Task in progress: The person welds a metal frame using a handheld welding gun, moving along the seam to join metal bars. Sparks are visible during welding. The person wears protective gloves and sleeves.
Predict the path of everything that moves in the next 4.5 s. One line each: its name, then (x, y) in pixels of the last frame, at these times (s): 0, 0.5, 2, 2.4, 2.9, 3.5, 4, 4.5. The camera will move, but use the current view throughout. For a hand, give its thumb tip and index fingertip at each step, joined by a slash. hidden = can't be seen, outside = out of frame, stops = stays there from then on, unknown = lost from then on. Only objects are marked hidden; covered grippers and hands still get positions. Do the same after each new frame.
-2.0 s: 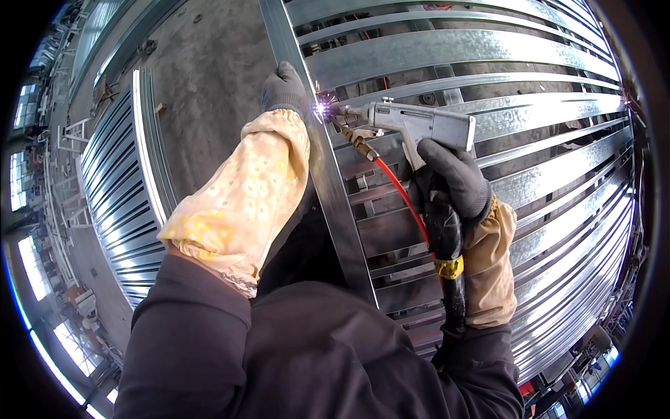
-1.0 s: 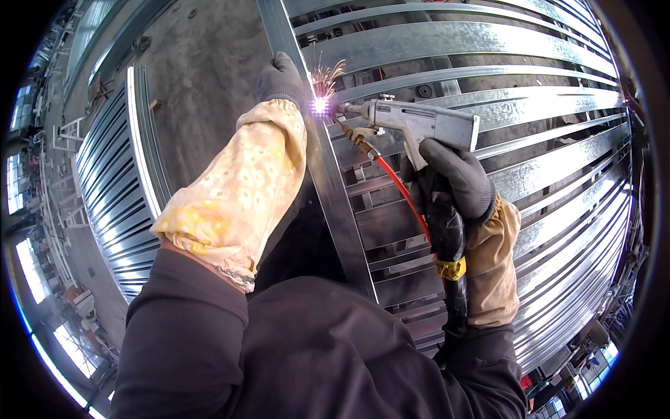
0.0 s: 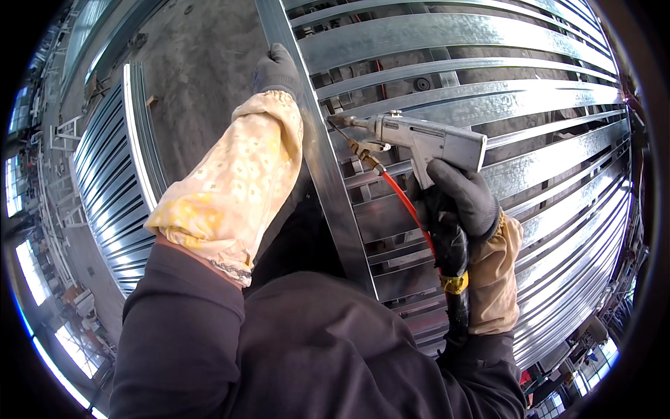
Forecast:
silver handheld welding gun: (429, 142) (429, 145) (435, 166) (435, 173) (436, 182) (438, 190) (439, 195) (439, 199)
right hand: (435, 164)/(417, 175) (436, 166)/(416, 171) (438, 190)/(420, 193) (438, 199)/(420, 197) (440, 208)/(421, 207) (441, 215)/(422, 217) (441, 220)/(423, 222) (442, 225)/(423, 223)

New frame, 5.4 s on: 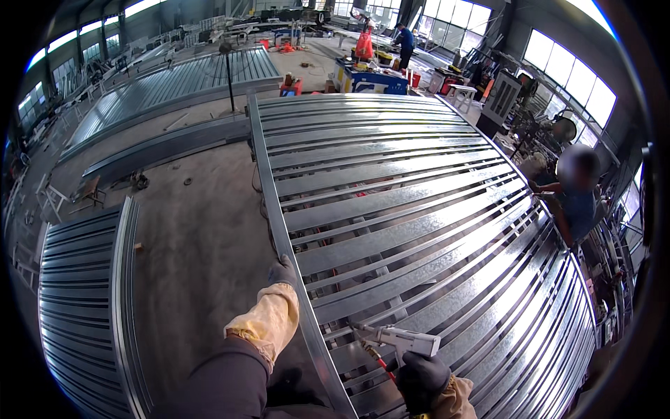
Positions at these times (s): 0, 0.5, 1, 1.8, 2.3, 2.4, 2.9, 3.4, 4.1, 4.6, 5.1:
silver handheld welding gun: (407, 343) (418, 381) (394, 360) (386, 356) (386, 357) (386, 357) (387, 359) (397, 368) stops
left hand: (283, 256)/(280, 262) (292, 324)/(287, 323) (294, 328)/(287, 336) (295, 330)/(288, 336) (298, 330)/(290, 335) stops
right hand: (406, 357)/(397, 350) (422, 392)/(408, 393) (398, 370)/(384, 371) (389, 362)/(379, 369) (389, 364)/(380, 372) (389, 364)/(380, 372) (391, 367)/(380, 375) (402, 376)/(389, 382) (398, 376)/(386, 384) stops

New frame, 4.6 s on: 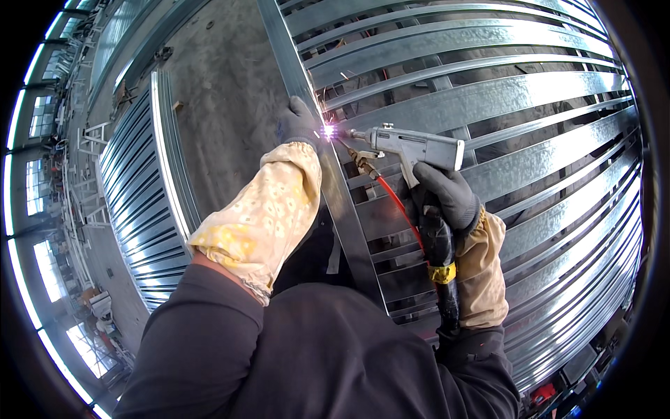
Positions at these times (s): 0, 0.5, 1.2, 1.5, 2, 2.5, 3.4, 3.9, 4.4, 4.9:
silver handheld welding gun: (415, 150) (415, 153) (417, 159) (417, 162) (419, 168) (420, 173) (423, 185) (426, 190) (430, 170) (414, 154)
right hand: (420, 168)/(405, 176) (421, 172)/(406, 177) (422, 176)/(407, 184) (423, 179)/(409, 194) (422, 188)/(410, 193) (424, 193)/(410, 196) (426, 204)/(413, 206) (429, 211)/(415, 210) (434, 191)/(419, 183) (417, 171)/(403, 182)

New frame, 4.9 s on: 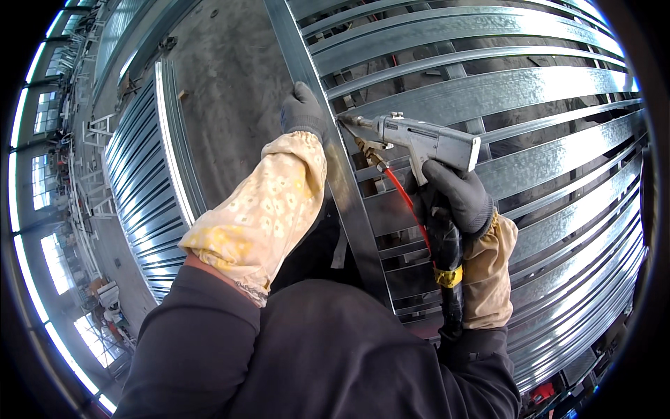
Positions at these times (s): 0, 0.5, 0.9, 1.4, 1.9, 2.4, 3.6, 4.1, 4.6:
silver handheld welding gun: (426, 144) (426, 145) (428, 150) (430, 154) (431, 159) (433, 163) (436, 175) (437, 179) (438, 183)
right hand: (429, 163)/(413, 173) (429, 163)/(415, 176) (430, 169)/(416, 181) (431, 174)/(417, 181) (433, 181)/(417, 179) (435, 183)/(420, 189) (439, 196)/(423, 198) (438, 201)/(423, 199) (440, 206)/(425, 208)

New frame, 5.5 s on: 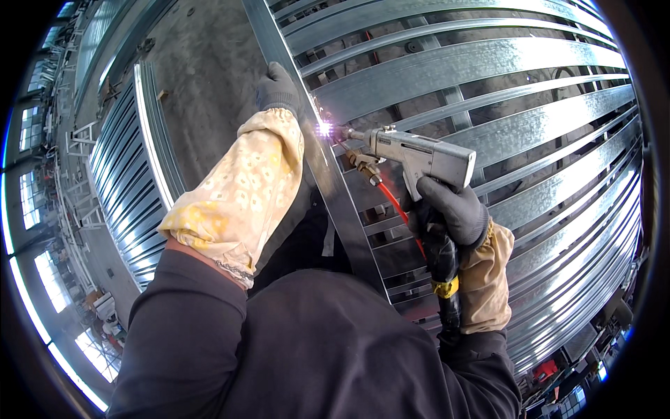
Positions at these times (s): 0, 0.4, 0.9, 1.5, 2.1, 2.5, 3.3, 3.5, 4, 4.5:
silver handheld welding gun: (421, 159) (420, 162) (419, 162) (419, 161) (420, 162) (419, 163) (415, 164) (428, 162) (429, 153) (418, 139)
left hand: (272, 62)/(275, 79) (273, 62)/(277, 79) (274, 62)/(277, 81) (275, 62)/(278, 80) (274, 61)/(279, 80) (274, 62)/(278, 80) (277, 61)/(283, 77) (278, 62)/(285, 75) (280, 75)/(284, 77) (367, 158)/(378, 151)
right hand: (424, 181)/(407, 181) (422, 182)/(408, 182) (421, 185)/(406, 180) (420, 184)/(407, 180) (421, 185)/(406, 179) (421, 185)/(407, 184) (416, 191)/(404, 184) (428, 191)/(417, 172) (428, 179)/(416, 168) (417, 153)/(403, 159)

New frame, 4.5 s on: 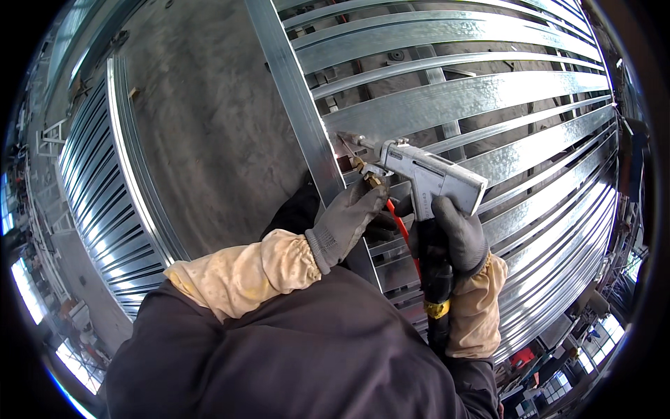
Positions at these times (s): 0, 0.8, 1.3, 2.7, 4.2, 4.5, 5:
silver handheld welding gun: (430, 178) (421, 156) (421, 156) (426, 167) (430, 182) stops
left hand: (379, 192)/(384, 181) (367, 178)/(372, 180) (369, 176)/(374, 176) (375, 184)/(380, 184) (379, 192)/(385, 195) (381, 195)/(387, 193) (381, 199)/(385, 197)
right hand: (435, 198)/(417, 199) (426, 173)/(410, 180) (428, 174)/(410, 180) (432, 183)/(414, 186) (436, 196)/(418, 203) (435, 198)/(417, 202) (436, 205)/(420, 207)

